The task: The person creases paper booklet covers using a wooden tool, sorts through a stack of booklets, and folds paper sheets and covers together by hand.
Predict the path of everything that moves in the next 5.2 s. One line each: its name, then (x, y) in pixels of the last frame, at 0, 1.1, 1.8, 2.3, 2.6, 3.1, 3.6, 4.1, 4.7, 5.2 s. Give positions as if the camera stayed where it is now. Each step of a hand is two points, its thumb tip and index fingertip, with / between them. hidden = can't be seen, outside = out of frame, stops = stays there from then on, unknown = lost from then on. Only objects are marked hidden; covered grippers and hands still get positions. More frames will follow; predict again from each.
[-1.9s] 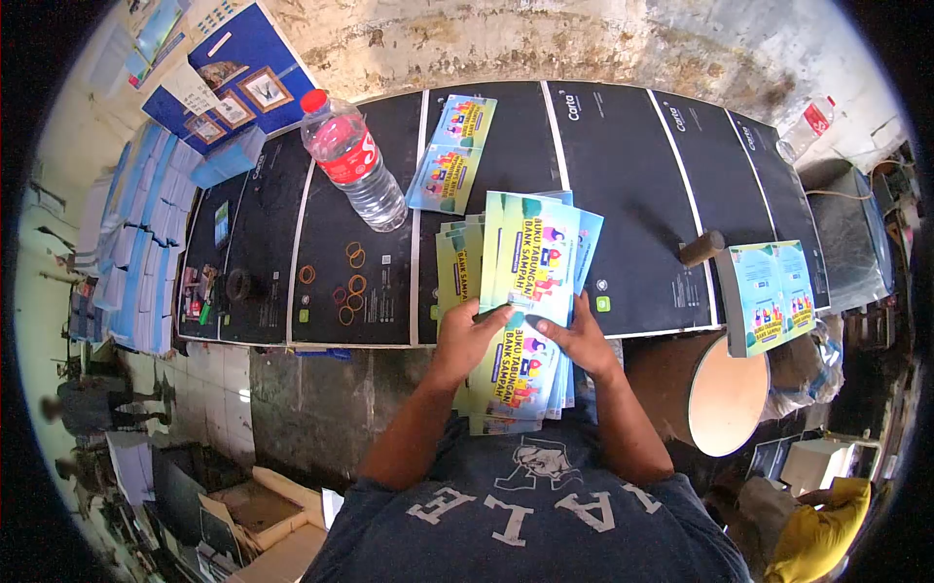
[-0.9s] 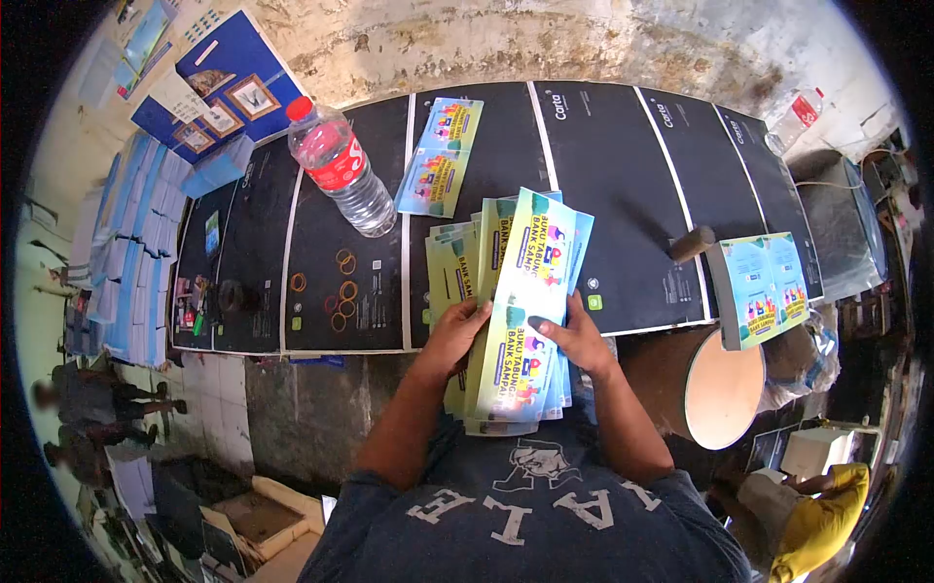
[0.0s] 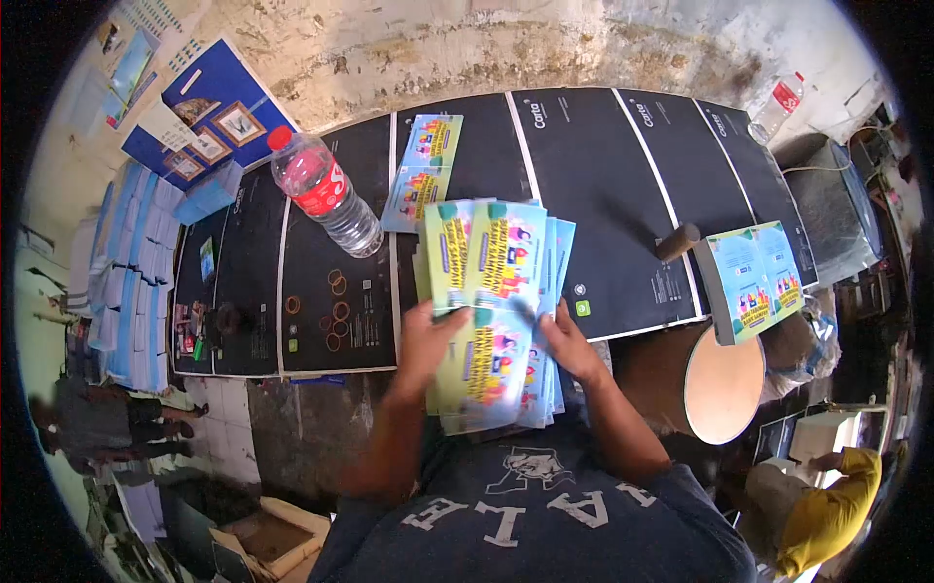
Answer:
stack of colourful folded booklets: (514, 313) (514, 316) (524, 314) (519, 317) (509, 313) (458, 315) (471, 292) (489, 274) (496, 272) (498, 281)
small bunch of colourful booklets: (460, 309) (493, 308) (396, 310) (397, 311) (469, 303) (412, 307) hidden hidden hidden hidden
left hand: (464, 317)/(462, 308) (493, 315)/(476, 274) (410, 308)/(417, 302) (409, 325)/(405, 305) (483, 331)/(454, 289) (446, 332)/(409, 294) (474, 315)/(447, 271) (493, 288)/(478, 254) (477, 287)/(467, 260) (432, 270)/(427, 254)
right hand: (527, 323)/(531, 293) (519, 332)/(538, 287) (524, 333)/(537, 291) (521, 335)/(534, 296) (516, 345)/(557, 279) (496, 284)/(521, 246) (489, 318)/(507, 278) (499, 208)/(499, 185) (488, 289)/(494, 253) (527, 274)/(569, 269)

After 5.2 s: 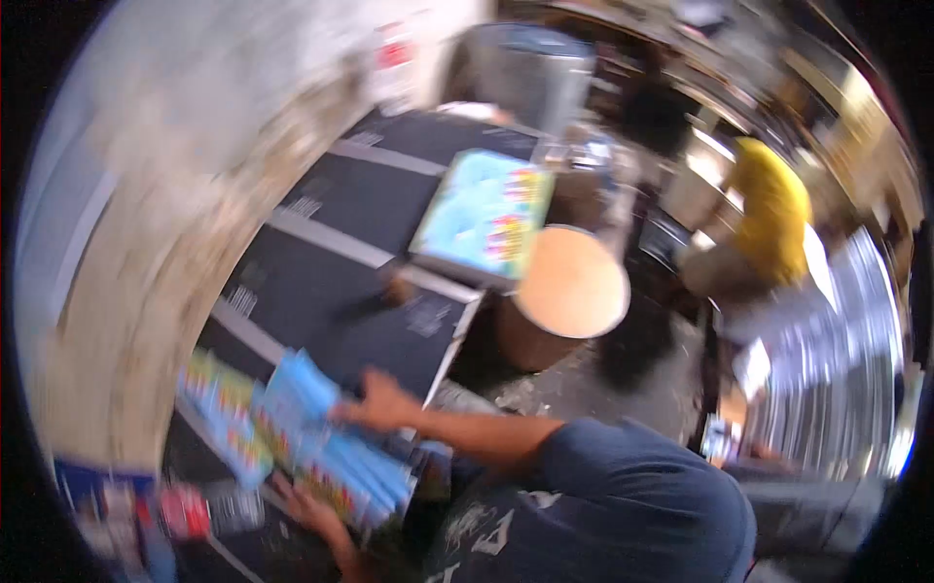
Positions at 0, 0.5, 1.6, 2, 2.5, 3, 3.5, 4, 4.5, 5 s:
stack of colourful folded booklets: (333, 445) (297, 456) (241, 442) (300, 430) (308, 436) (319, 444) (334, 433) (341, 426) (330, 443) (324, 456)
left hand: (297, 480)/(287, 471) (311, 490)/(283, 470) (312, 455)/(283, 439) (358, 469)/(289, 426) (336, 463)/(280, 423) (338, 464)/(298, 440) (337, 459)/(317, 459) (339, 458)/(318, 458) (314, 489)/(297, 477) (303, 507)/(291, 500)
right hand: (333, 430)/(360, 385) (317, 482)/(321, 440) (322, 449)/(278, 396) (353, 421)/(295, 394) (348, 455)/(291, 410) (349, 443)/(302, 412) (372, 412)/(347, 396) (378, 390)/(359, 378) (377, 386)/(364, 378) (387, 389)/(370, 383)

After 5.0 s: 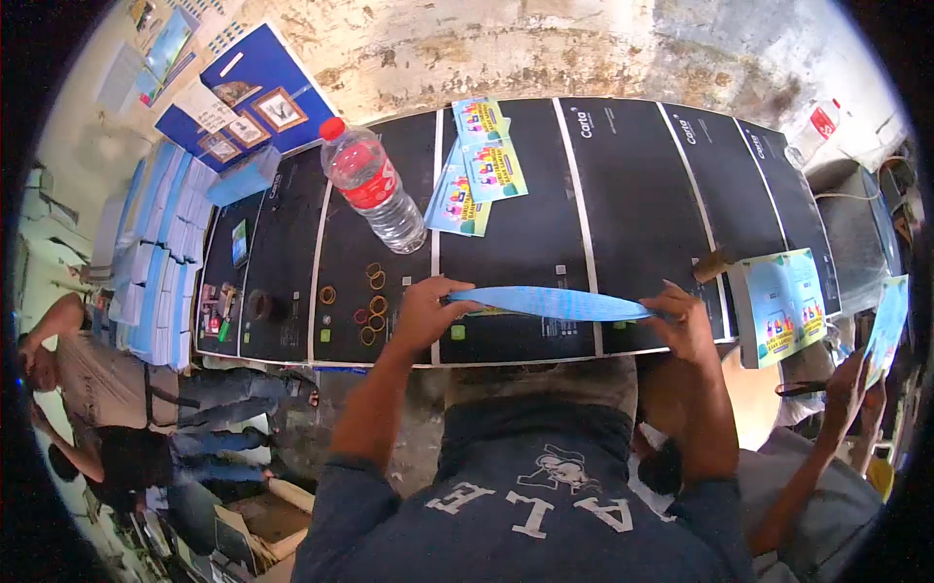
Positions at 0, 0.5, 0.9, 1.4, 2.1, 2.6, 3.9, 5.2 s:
stack of colourful folded booklets: (549, 303) (555, 292) (554, 316) (540, 320) (555, 308) (554, 313) (544, 292) (502, 179)
left hand: (477, 309)/(470, 292) (492, 314)/(467, 274) (496, 331)/(479, 303) (484, 295)/(482, 271) (527, 227)/(517, 208) (533, 236)/(527, 217) (472, 279)/(461, 254) (495, 149)/(486, 152)
right hand: (647, 327)/(644, 308) (627, 317)/(648, 279) (626, 332)/(636, 302) (614, 394)/(641, 366) (581, 385)/(587, 380) (511, 249)/(524, 194) (619, 325)/(617, 308) (817, 302)/(793, 239)

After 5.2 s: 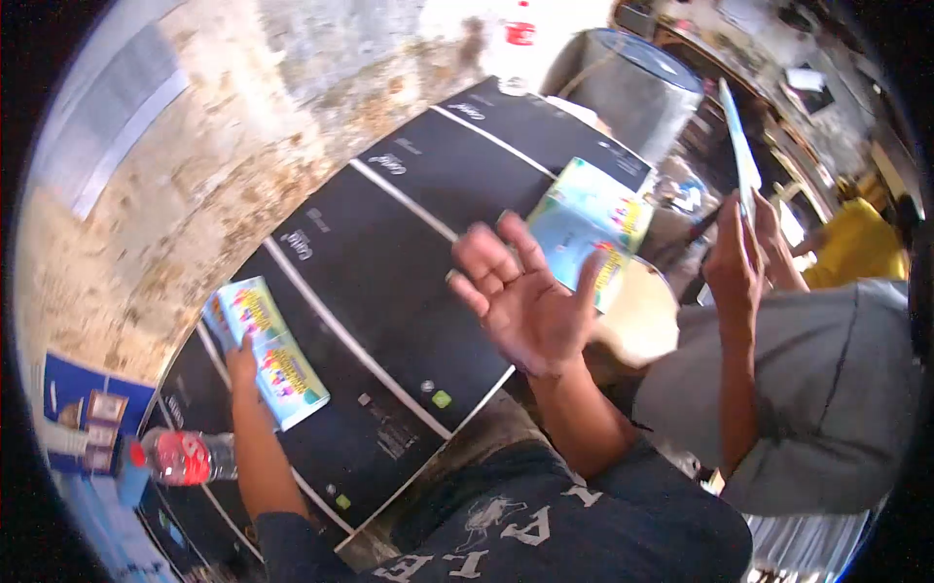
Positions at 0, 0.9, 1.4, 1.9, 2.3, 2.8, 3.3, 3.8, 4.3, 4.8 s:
white-backed printed cover sheet: hidden hidden (583, 228) (583, 228) (583, 228) (583, 228) (587, 230) (598, 218) (449, 382) (408, 430)
left hand: (247, 334)/(247, 338) (324, 430)/(310, 421) (338, 450)/(326, 442) (342, 452)/(332, 443) (341, 452)/(331, 444) (342, 456)/(333, 448) (345, 456)/(337, 447) (347, 453)/(338, 447) (430, 489)/(404, 485) (426, 494)/(410, 473)
right hand: (580, 265)/(501, 227) (553, 282)/(567, 262) (554, 280)/(569, 266) (554, 278)/(569, 264) (558, 277)/(568, 262) (559, 265)/(557, 243) (558, 280)/(571, 269) (613, 246)/(612, 238) (515, 370)/(514, 366) (458, 384)/(458, 369)

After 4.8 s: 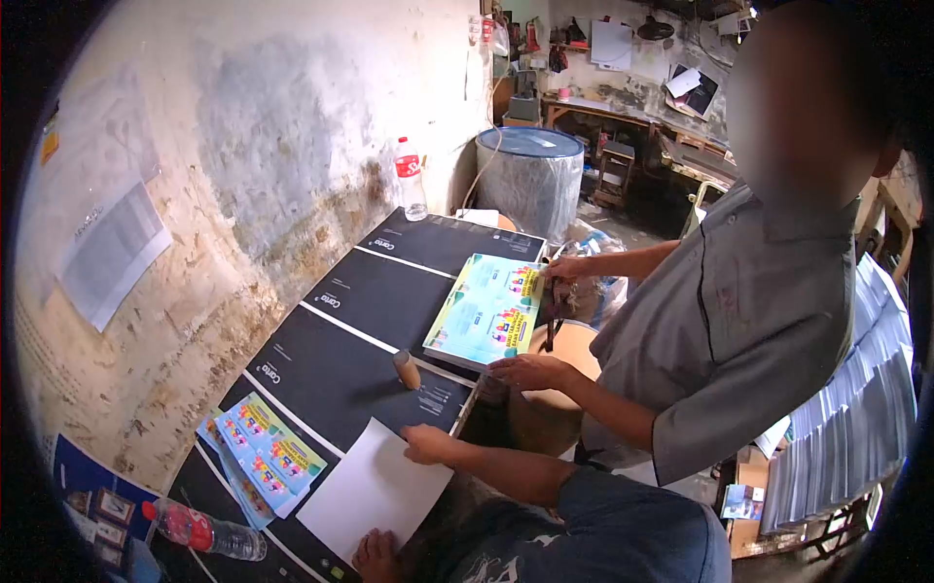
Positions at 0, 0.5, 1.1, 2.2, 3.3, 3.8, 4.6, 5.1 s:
white-backed printed cover sheet: (375, 496) (390, 351) (412, 292) (475, 307) (479, 308) (473, 306) (325, 472) (340, 504)
left hand: (406, 550)/(385, 532) (364, 542)/(333, 531) (354, 535)/(332, 525) (352, 535)/(337, 526) (352, 536)/(340, 528) (349, 535)/(340, 527) (285, 550)/(293, 540) (326, 564)/(301, 549)
right hand: (409, 453)/(408, 443) (469, 329)/(472, 319) (467, 303)/(467, 291) (458, 353)/(461, 342) (462, 357)/(471, 338) (463, 340)/(465, 327) (418, 383)/(410, 366) (383, 459)/(369, 433)

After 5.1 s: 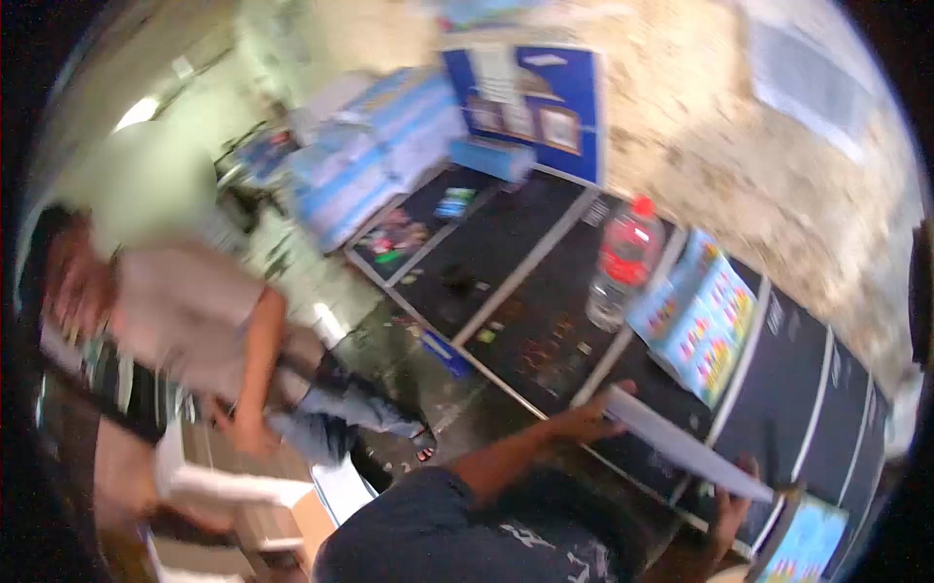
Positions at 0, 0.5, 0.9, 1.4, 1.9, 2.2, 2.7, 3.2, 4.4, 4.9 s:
stack of colourful folded booklets: (706, 324) (706, 324) (706, 324) (709, 322) (730, 299) stops
white-backed printed cover sheet: (686, 445) (689, 434) (668, 442) (601, 456) (599, 453) (636, 439) (680, 439) (653, 470) stops
left hand: (620, 428)/(631, 393) (621, 412)/(623, 405) (600, 419)/(600, 410) (547, 437)/(542, 436) (539, 436)/(533, 427) (554, 406)/(556, 391) (604, 400)/(610, 386) (606, 431)/(607, 428) (574, 442)/(589, 431) (577, 441)/(584, 430)
right hand: (722, 486)/(745, 465) (722, 479)/(734, 464) (711, 484)/(707, 480) (674, 379)/(697, 339) (713, 372)/(746, 340) (678, 486)/(691, 462) (713, 489)/(727, 471) (702, 515)/(711, 512) (689, 523)/(697, 504) (694, 523)/(702, 506)

